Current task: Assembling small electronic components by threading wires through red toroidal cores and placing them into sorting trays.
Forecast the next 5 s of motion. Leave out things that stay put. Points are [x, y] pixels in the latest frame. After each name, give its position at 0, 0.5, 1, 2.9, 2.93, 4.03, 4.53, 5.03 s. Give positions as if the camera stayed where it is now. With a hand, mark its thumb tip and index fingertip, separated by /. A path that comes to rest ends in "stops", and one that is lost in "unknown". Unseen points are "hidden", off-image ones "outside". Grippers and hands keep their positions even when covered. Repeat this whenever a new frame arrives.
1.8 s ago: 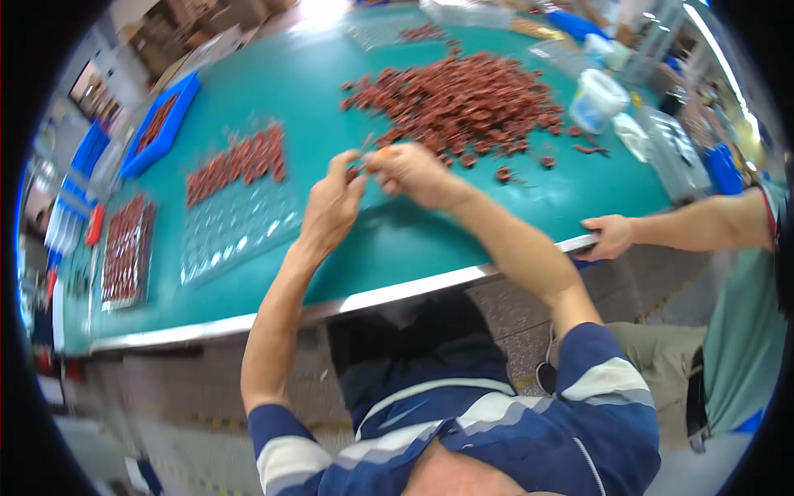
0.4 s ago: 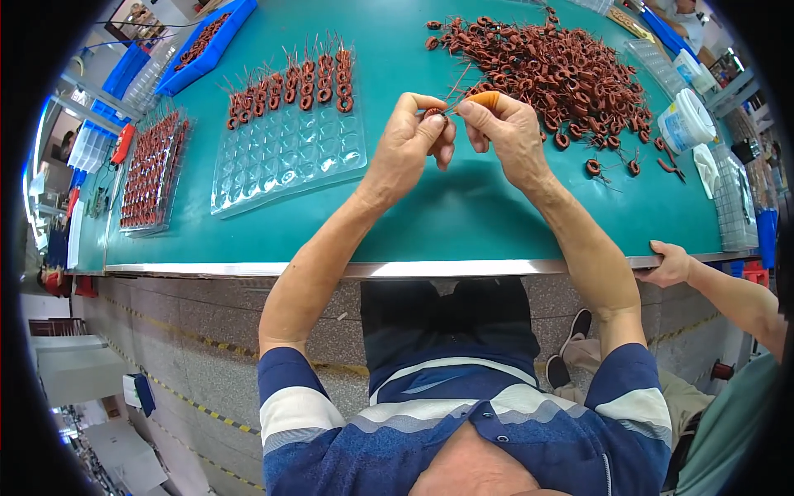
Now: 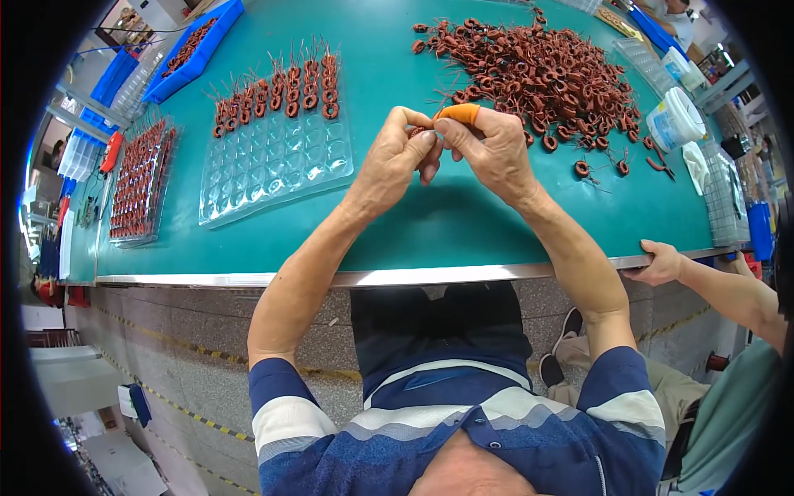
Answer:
red toroidal core with wire leads: [419, 134] [414, 127] [413, 132] [311, 117] stops
red toroidal core with wire leads: hidden hidden hidden hidden hidden hidden [415, 161] [431, 136]
left hand: [429, 131]/[430, 131] [426, 126]/[430, 124] [429, 127]/[428, 136] [336, 216]/[332, 200] [337, 215]/[333, 200] [327, 208]/[327, 198] [407, 143]/[429, 144] [431, 105]/[442, 119]
right hand: [440, 121]/[437, 118] [460, 106]/[457, 103] [442, 115]/[440, 115] [311, 96]/[318, 90] [315, 93]/[321, 85] [540, 49]/[536, 45] [421, 127]/[421, 109] [453, 124]/[462, 118]

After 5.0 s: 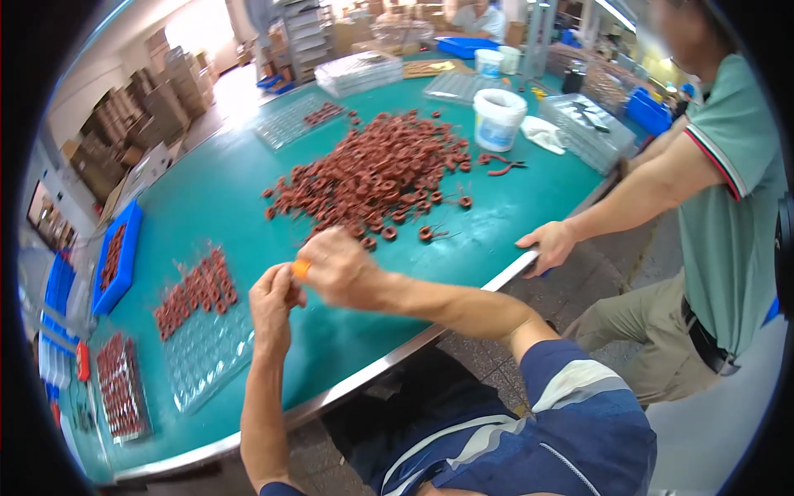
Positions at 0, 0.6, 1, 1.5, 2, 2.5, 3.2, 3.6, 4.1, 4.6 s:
red toroidal core with wire leads: [293, 290] [292, 256] [284, 275] [272, 273] [279, 268] [288, 278] [282, 274] [281, 285] [291, 284] [292, 298]
left hand: [282, 267]/[296, 272] [289, 251]/[301, 258] [283, 262]/[293, 260] [284, 268]/[283, 254] [292, 264]/[292, 254] [274, 262]/[306, 274] [290, 262]/[299, 261] [289, 275]/[286, 276] [303, 283]/[298, 279] [310, 297]/[298, 286]
right hand: [299, 275]/[303, 266] [307, 223]/[303, 237] [309, 231]/[301, 244] [308, 244]/[308, 254] [313, 224]/[307, 242] [309, 237]/[314, 244] [310, 227]/[314, 238] [294, 260]/[303, 276] [304, 265]/[310, 272] [301, 274]/[311, 278]

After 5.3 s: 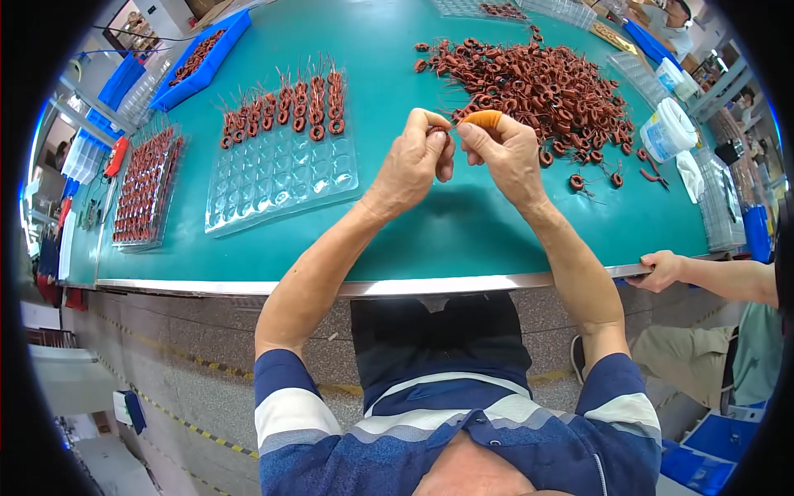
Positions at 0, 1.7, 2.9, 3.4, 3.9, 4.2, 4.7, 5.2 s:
red toroidal core with wire leads: [437, 133] [436, 120] [299, 138] stops
red toroidal core with wire leads: hidden hidden [465, 101] [421, 137] [444, 147] [445, 143] [424, 146] [435, 133]
left hand: [443, 130]/[449, 132] [454, 132]/[446, 122] [452, 146]/[456, 139] [410, 114]/[430, 123] [441, 128]/[457, 141] [440, 130]/[459, 134] [421, 128]/[430, 134] [441, 133]/[448, 132]
right hand: [463, 126]/[461, 129] [451, 54]/[444, 52] [458, 108]/[455, 87] [436, 136]/[448, 112] [447, 117]/[443, 120] [457, 118]/[461, 116] [447, 128]/[445, 127] [464, 114]/[465, 118]

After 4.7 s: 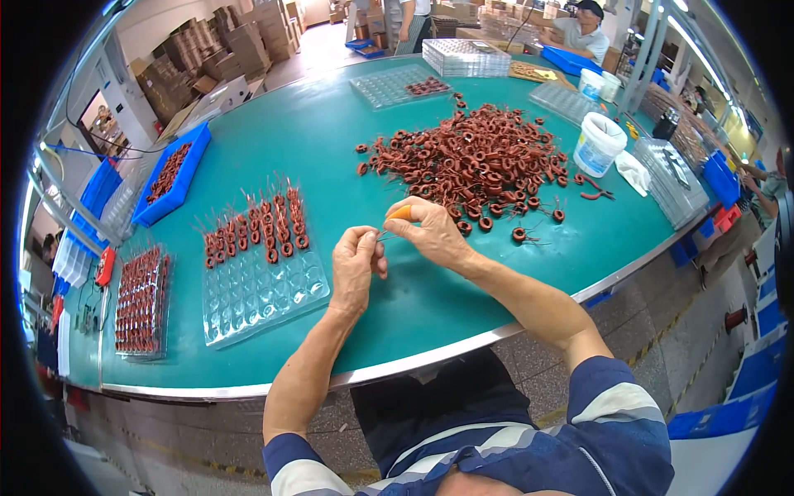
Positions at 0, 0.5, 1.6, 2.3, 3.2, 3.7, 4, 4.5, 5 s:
red toroidal core with wire leads: [376, 246] [380, 234] [369, 232] [366, 249] [382, 237] [391, 230] [390, 223] [385, 226] [380, 229]
left hand: [369, 231]/[379, 233] [386, 232]/[392, 228] [383, 230]/[382, 220] [356, 223]/[378, 253] [410, 231]/[417, 237] [395, 223]/[399, 226] [401, 236]/[390, 221] [420, 262]/[412, 243] [383, 224]/[389, 220]
right hand: [390, 226]/[390, 224] [401, 210]/[403, 213] [391, 218]/[386, 230] [385, 222]/[383, 227] [417, 201]/[412, 200] [406, 205]/[409, 217] [403, 208]/[407, 219] [414, 227]/[420, 239] [401, 213]/[407, 224]

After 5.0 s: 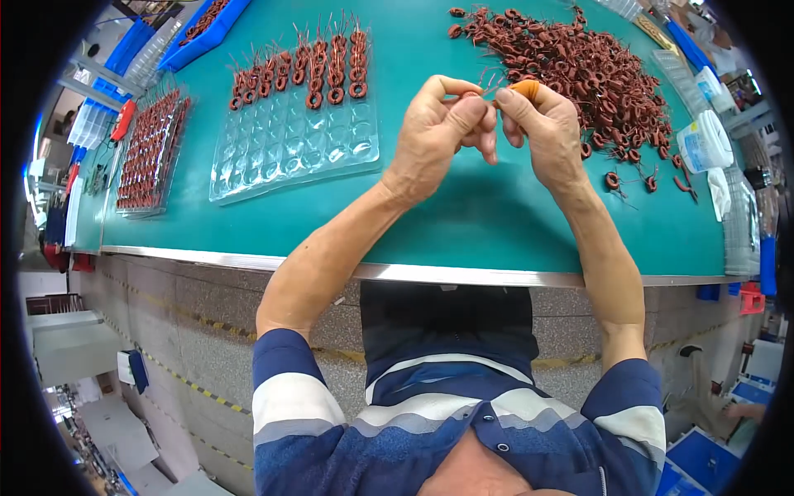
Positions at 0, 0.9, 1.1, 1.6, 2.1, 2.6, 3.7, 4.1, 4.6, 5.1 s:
red toroidal core with wire leads: [470, 100] [459, 106] [454, 108] [472, 113] [362, 118] [286, 99] stops
red toroidal core with wire leads: hidden hidden hidden hidden hidden hidden [459, 102] [476, 153] [439, 161] [426, 167]
left hand: [476, 96]/[481, 95] [473, 102]/[477, 101] [475, 102]/[478, 103] [487, 112]/[492, 108] [365, 141]/[359, 121] [324, 188]/[318, 168] [444, 83]/[461, 82] [464, 127]/[481, 144] [440, 147]/[457, 152] [444, 168]/[446, 159]
right hand: [501, 92]/[500, 108] [494, 85]/[491, 85] [497, 80]/[502, 72] [489, 103]/[495, 85] [373, 97]/[371, 80] [314, 41]/[301, 22] [477, 67]/[474, 66] [486, 112]/[482, 113] [484, 125]/[471, 134] [480, 164]/[471, 163]

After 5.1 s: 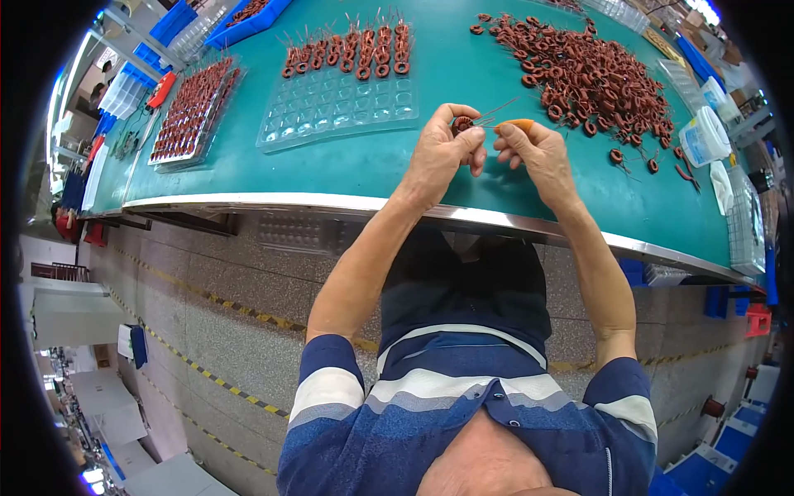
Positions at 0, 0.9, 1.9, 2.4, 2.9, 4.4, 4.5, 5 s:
red toroidal core with wire leads: [463, 125] [478, 156] [488, 153] [484, 149] [463, 162] hidden hidden [341, 72]
left hand: [479, 123]/[479, 119] [491, 155]/[494, 158] [493, 174]/[490, 147] [493, 149]/[492, 140] [479, 157]/[477, 157] [404, 148]/[391, 130] [402, 150]/[393, 133] [403, 152]/[402, 146]
right hand: [506, 125]/[499, 130] [513, 128]/[509, 138] [505, 139]/[505, 154] [513, 136]/[511, 150] [504, 124]/[487, 135] [346, 55]/[345, 48] [355, 55]/[353, 44] [560, 83]/[561, 73]

